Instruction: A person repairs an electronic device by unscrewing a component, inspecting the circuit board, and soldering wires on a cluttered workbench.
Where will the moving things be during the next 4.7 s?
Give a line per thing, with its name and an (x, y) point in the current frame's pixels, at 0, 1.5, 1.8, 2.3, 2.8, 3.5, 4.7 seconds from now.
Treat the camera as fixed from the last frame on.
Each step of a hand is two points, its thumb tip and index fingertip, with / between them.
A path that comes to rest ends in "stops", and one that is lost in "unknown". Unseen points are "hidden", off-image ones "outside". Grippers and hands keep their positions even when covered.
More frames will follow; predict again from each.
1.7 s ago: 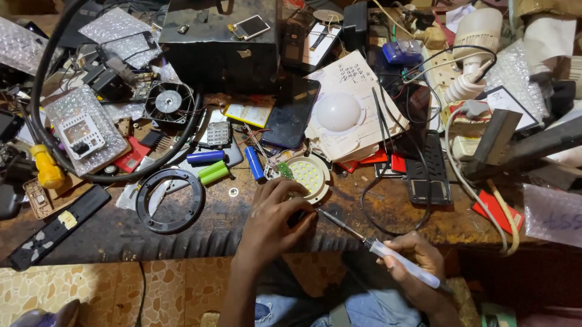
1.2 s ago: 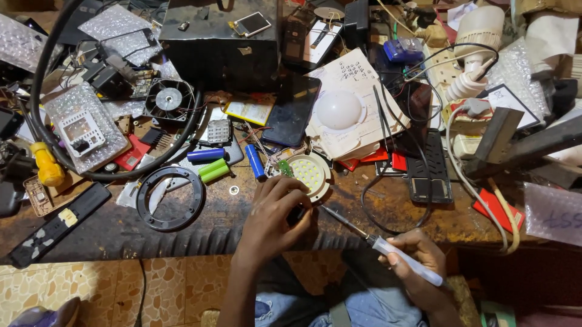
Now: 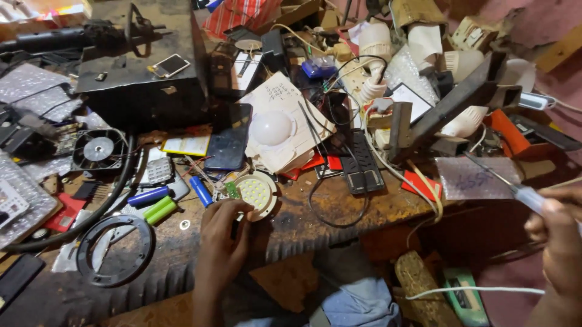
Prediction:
small green circuit board with wires: (233, 191) (233, 191) (233, 191) (233, 191) (233, 191) (233, 191) (257, 184)
round white LED plate: (254, 194) (239, 185) (243, 189) (242, 190) (244, 189) (243, 186) (241, 195)
left hand: (252, 215)/(251, 214) (229, 203)/(233, 206) (232, 201)/(237, 207) (236, 204)/(239, 206) (242, 206)/(243, 206) (241, 205)/(243, 209) (201, 203)/(193, 184)
right hand: (550, 199)/(541, 194) (237, 210)/(240, 206) (247, 195)/(250, 193) (250, 203)/(248, 201) (249, 200)/(252, 203) (247, 196)/(248, 204) (295, 155)/(290, 150)

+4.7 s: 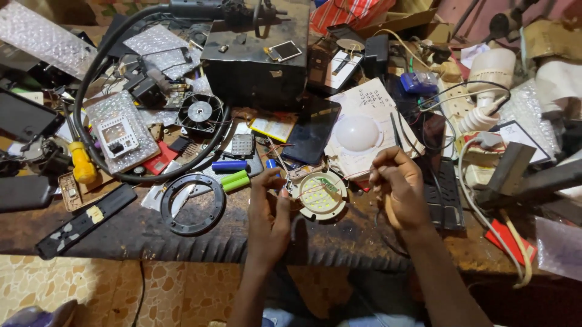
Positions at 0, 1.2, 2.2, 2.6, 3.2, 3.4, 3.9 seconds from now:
small green circuit board with wires: (329, 186) (319, 180) (344, 154) (353, 146) (358, 138) (359, 140) (360, 142)
round white LED plate: (322, 195) (320, 192) (337, 170) (344, 163) (354, 158) stops
left hand: (284, 192)/(280, 171) (286, 189)/(293, 189) (333, 140)/(337, 155) (339, 139)/(337, 158) (341, 133)/(346, 159) (344, 135)/(348, 159) (345, 138)/(349, 162)
right hand: (381, 171)/(378, 165) (322, 192)/(308, 175) (353, 173)/(334, 131) (365, 146)/(345, 125) (373, 134)/(356, 125) (377, 136)/(356, 126) (377, 138)/(365, 131)

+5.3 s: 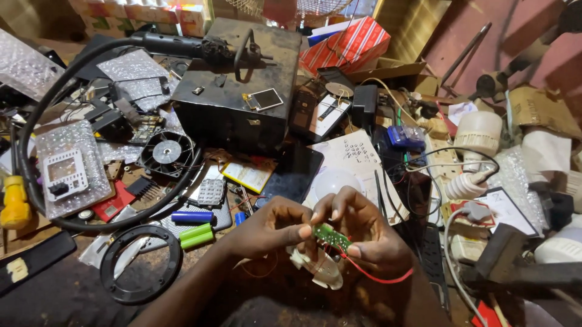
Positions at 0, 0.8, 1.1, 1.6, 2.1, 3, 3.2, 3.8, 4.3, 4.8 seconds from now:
small green circuit board with wires: (332, 238) (321, 213) (310, 208) (309, 210) (307, 214) (312, 207) (326, 198) (356, 184) (340, 187) (330, 195)
round white LED plate: (319, 264) (305, 259) (303, 259) (287, 256) (287, 254) (289, 253) (298, 254) (332, 247) (334, 254) (331, 257)
left hand: (315, 235)/(311, 251) (312, 216)/(309, 228) (302, 199)/(297, 218) (301, 195)/(295, 220) (300, 190)/(297, 214) (279, 175)/(282, 194) (275, 169)/(277, 189) (311, 212)/(303, 215) (328, 254)/(320, 239) (323, 226)/(316, 231)
right hand: (348, 249)/(339, 219) (332, 220)/(329, 197) (324, 215)/(314, 199) (316, 211)/(301, 213) (311, 210)/(301, 209) (318, 205)/(305, 202) (332, 193)/(320, 191) (361, 178)/(348, 181) (346, 182)/(329, 183) (335, 190)/(322, 190)

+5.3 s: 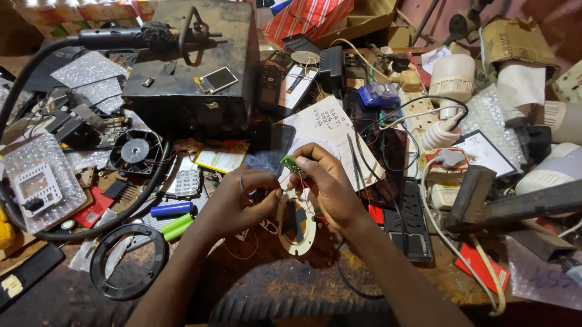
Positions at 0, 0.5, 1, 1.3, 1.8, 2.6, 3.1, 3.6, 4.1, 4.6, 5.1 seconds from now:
small green circuit board with wires: (293, 166) (290, 167) (288, 170) (282, 174) (284, 175) (285, 176) (282, 175) (287, 177) (287, 178) (285, 175) (282, 171)
left hand: (281, 193)/(276, 200) (281, 193)/(277, 199) (281, 187)/(280, 185) (283, 188)/(282, 177) (279, 189)/(275, 189) (274, 177)/(280, 178) (274, 181)/(272, 184) (277, 186)/(274, 187) (286, 191)/(274, 178) (278, 188)/(271, 183) (275, 182)/(262, 186)
right hand: (298, 158)/(290, 160) (298, 160)/(290, 161) (295, 162)/(286, 164) (290, 166)/(284, 164) (291, 163)/(285, 164) (291, 162)/(283, 165) (290, 166)/(283, 166) (296, 163)/(280, 167) (312, 150)/(282, 166) (305, 157)/(287, 165) (297, 164)/(286, 158)

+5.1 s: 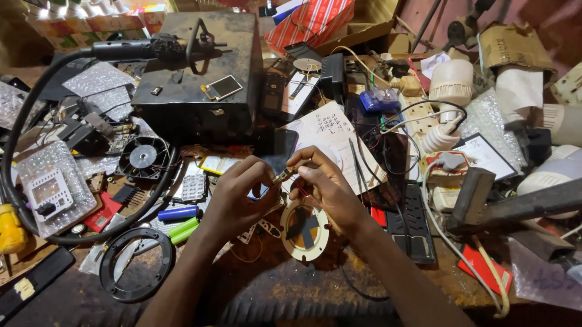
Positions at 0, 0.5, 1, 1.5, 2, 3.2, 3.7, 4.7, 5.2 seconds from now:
left hand: (278, 186)/(266, 190) (278, 187)/(266, 192) (281, 187)/(269, 193) (286, 194)/(273, 183) (281, 188)/(277, 179) (280, 183)/(278, 174) (279, 182)/(277, 174) (274, 177)/(278, 176) (271, 174)/(280, 170)
right hand: (300, 168)/(289, 163) (295, 168)/(287, 166) (296, 167)/(289, 168) (295, 170)/(285, 167) (293, 182)/(279, 165) (287, 180)/(278, 165) (290, 182)/(279, 167) (287, 178)/(283, 170) (286, 178)/(283, 171)

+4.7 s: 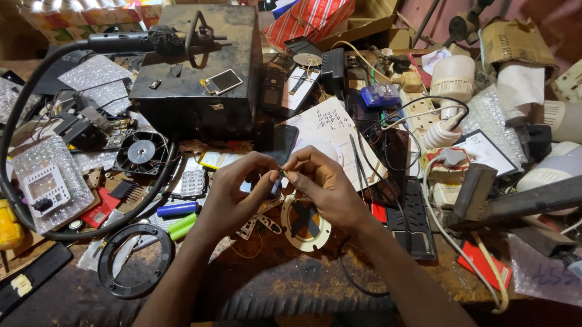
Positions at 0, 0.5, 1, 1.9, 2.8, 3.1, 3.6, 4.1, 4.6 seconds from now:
left hand: (277, 172)/(281, 171) (273, 169)/(283, 165) (273, 172)/(282, 166) (271, 168)/(281, 164) (280, 181)/(276, 168) (280, 186)/(275, 170) (283, 188)/(276, 170) (284, 189)/(277, 170) (276, 181)/(269, 166)
right hand: (290, 173)/(285, 165) (289, 173)/(286, 166) (288, 173)/(285, 170) (291, 176)/(284, 161) (290, 179)/(287, 163) (293, 179)/(285, 164) (283, 186)/(277, 165) (285, 187)/(277, 169) (290, 180)/(287, 160)

